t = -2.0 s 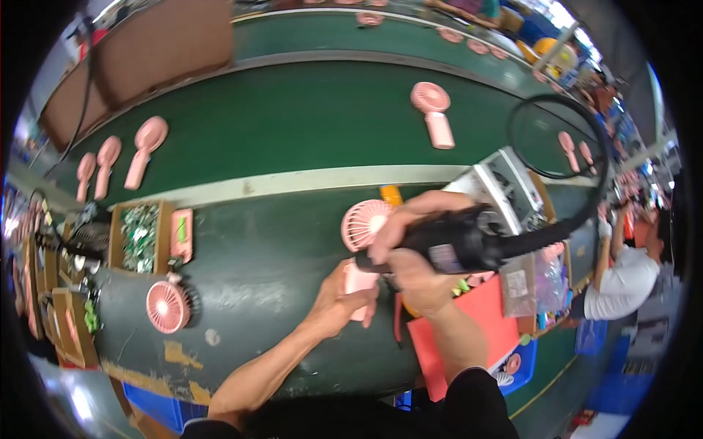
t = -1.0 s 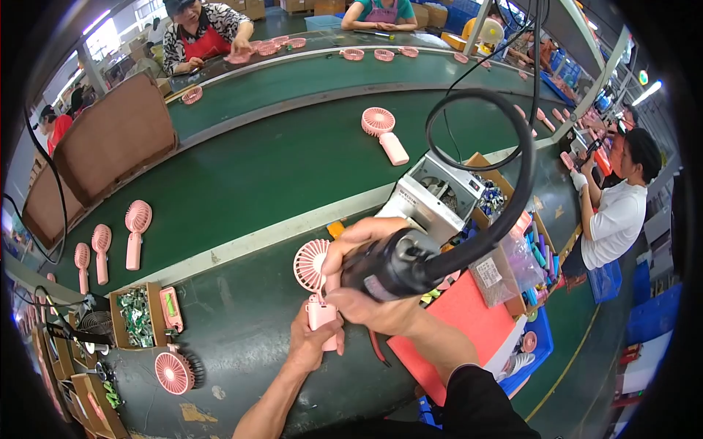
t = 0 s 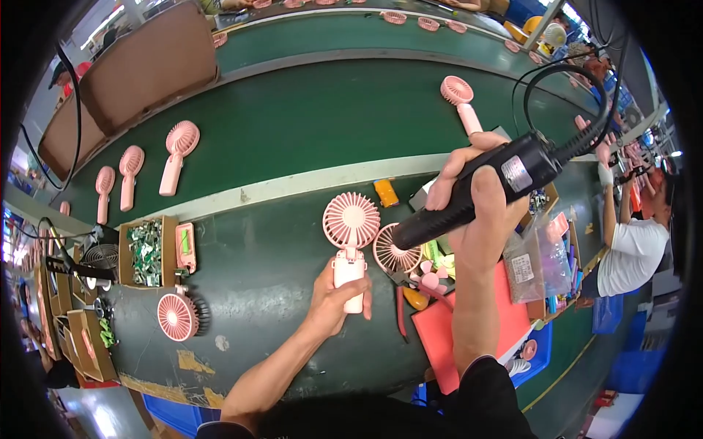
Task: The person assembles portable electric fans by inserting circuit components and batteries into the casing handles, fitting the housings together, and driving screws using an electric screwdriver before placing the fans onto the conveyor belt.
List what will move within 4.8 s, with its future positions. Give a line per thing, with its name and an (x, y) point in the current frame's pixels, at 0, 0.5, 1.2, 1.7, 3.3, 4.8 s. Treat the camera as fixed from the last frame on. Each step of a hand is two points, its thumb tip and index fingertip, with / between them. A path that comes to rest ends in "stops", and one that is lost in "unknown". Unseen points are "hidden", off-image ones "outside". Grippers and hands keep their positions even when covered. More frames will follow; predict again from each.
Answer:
black electric screwdriver: (481, 189) (447, 209) (420, 210) (408, 219) (515, 197) (499, 180)
pink handheld fan: (350, 248) (338, 252) (350, 253) (338, 249) (386, 106) (386, 106)
pink handheld fan: (130, 175) (130, 175) (130, 175) (130, 175) (176, 152) (362, 245)
left hand: (366, 282)/(361, 260) (364, 282)/(360, 263) (362, 283)/(356, 265) (353, 286)/(352, 260) (182, 157)/(174, 162) (372, 281)/(367, 259)
right hand: (482, 163)/(476, 129) (430, 202)/(440, 153) (374, 211)/(397, 171) (354, 231)/(382, 186) (471, 194)/(495, 157) (514, 147)/(504, 130)

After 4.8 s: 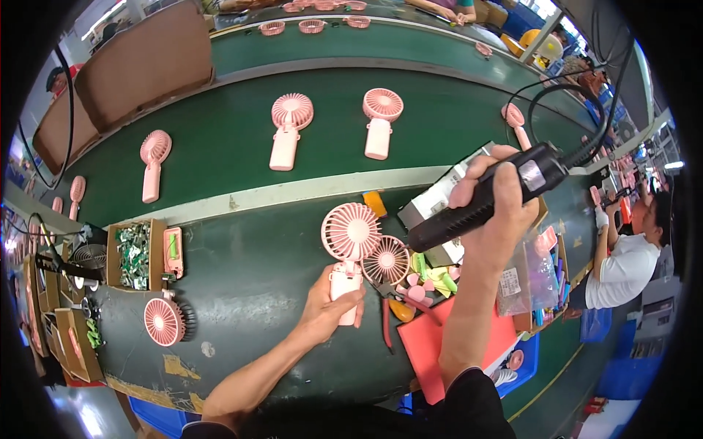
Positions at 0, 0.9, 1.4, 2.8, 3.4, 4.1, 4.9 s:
black electric screwdriver: (489, 198) (405, 258) (373, 261) (513, 189) (434, 219) (416, 211) (408, 217)
pink handheld fan: (349, 259) (330, 260) (324, 261) (348, 259) (333, 255) (335, 254) (350, 304)
left hand: (359, 293)/(354, 270) (365, 296)/(362, 272) (364, 297)/(360, 272) (355, 291)/(351, 273) (353, 286)/(351, 268) (353, 286)/(349, 269) (345, 290)/(347, 276)
right hand: (504, 165)/(495, 147) (405, 271)/(427, 190) (363, 275)/(392, 203) (500, 160)/(508, 149) (432, 216)/(439, 167) (374, 212)/(396, 173) (326, 248)/(370, 193)

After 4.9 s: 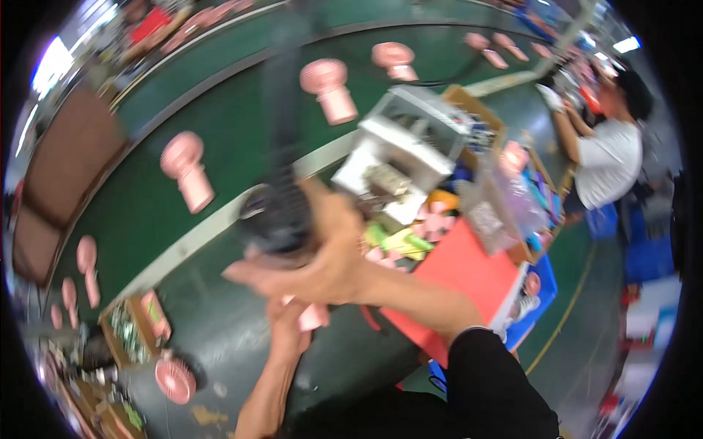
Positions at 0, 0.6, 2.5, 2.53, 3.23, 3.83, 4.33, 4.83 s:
black electric screwdriver: (275, 222) (344, 223) (378, 201) (362, 204) (419, 244) (431, 279) stops
pink handheld fan: (308, 309) (292, 268) (203, 157) stops
round pink fan head: (176, 380) (176, 380) (176, 380) (176, 380) (179, 372) (201, 401) (208, 344) (239, 297)
pink handle casing with green battery: (155, 317) (155, 317) (155, 317) (155, 317) (155, 317) (166, 320) (273, 352) (274, 386)
left hand: (307, 292)/(307, 277) (318, 282)/(311, 265) (267, 289)/(246, 274) (282, 315)/(261, 300) (202, 373)/(160, 368) (227, 409)/(185, 394) (209, 378)/(189, 360) (283, 399)/(258, 376)
right hand: (234, 277)/(253, 203) (285, 254)/(293, 188) (394, 119)/(349, 102) (374, 132)/(336, 111) (421, 257)/(427, 229) (192, 354)/(183, 349) (285, 364)/(273, 341) (287, 381)/(286, 356)

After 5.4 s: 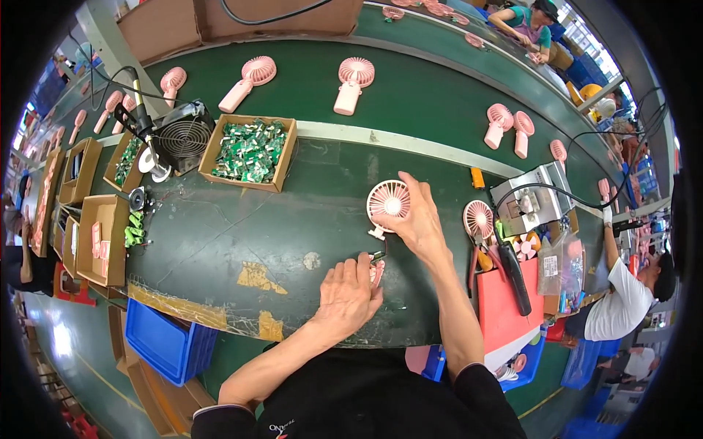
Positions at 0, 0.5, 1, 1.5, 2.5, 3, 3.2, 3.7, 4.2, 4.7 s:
round pink fan head: (390, 204) (427, 249) (395, 253) (369, 254) stops
pink handle casing with green battery: (375, 274) (352, 290) (351, 305) (343, 317) (349, 319) (354, 316) (354, 316) (360, 316) stops
left hand: (376, 289)/(366, 257) (364, 285)/(368, 279) (363, 301)/(367, 293) (351, 292)/(360, 297) (357, 287)/(366, 296) (358, 292)/(372, 297) (358, 290)/(373, 296) (370, 302)/(373, 303) (370, 308)/(370, 295) (369, 311)/(372, 292)
right hand: (382, 218)/(406, 176) (426, 256)/(438, 219) (401, 252)/(408, 220) (375, 249)/(374, 227) (373, 303)/(371, 294) (377, 295)/(378, 286) (379, 294)/(379, 285) (371, 297)/(374, 290) stops

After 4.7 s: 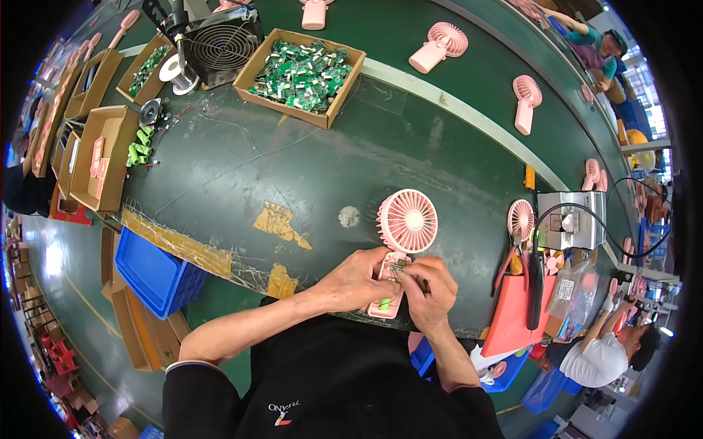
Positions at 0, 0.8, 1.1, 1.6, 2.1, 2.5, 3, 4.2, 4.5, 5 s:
pink handle casing with green battery: (388, 289) (388, 287) (387, 287) (386, 285) (389, 283) (388, 280) (386, 280) (383, 277) stops
left hand: (396, 287)/(402, 266) (393, 286)/(394, 272) (395, 280)/(401, 273) (391, 253)/(399, 265) (391, 250)/(399, 264) (387, 255)/(396, 263) (384, 265)/(392, 262) (384, 265)/(391, 247) (383, 264)/(387, 245) (380, 259)/(386, 246)

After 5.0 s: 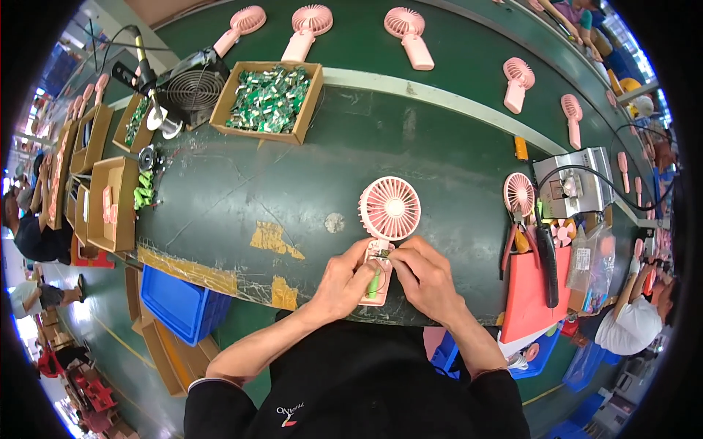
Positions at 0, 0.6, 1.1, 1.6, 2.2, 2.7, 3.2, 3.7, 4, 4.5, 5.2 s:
round pink fan head: (390, 209) (378, 212) (374, 220) (374, 223) (377, 229) (376, 228) (362, 226) (364, 222) (393, 212) (389, 220) (365, 275)
pink handle casing with green battery: (376, 275) (377, 280) (376, 283) (376, 285) (379, 288) (380, 289) (379, 283) hidden hidden hidden hidden
left hand: (372, 259)/(378, 245) (380, 258)/(383, 261) (376, 266)/(382, 259) (376, 272)/(378, 265) (378, 276)/(378, 269) (379, 276)/(378, 272) (378, 272)/(373, 267) (381, 259)/(373, 256) (392, 261)/(383, 244) (382, 259)/(368, 230) (363, 309)/(348, 288)
right hand: (397, 261)/(396, 255) (406, 263)/(403, 259) (393, 267)/(395, 269) (394, 269)/(399, 271) (395, 274)/(398, 273) (396, 272)/(397, 273) (395, 268)/(400, 263) (392, 271)/(393, 254) (403, 265)/(403, 242) (384, 260)/(390, 227) (374, 305)/(370, 291)

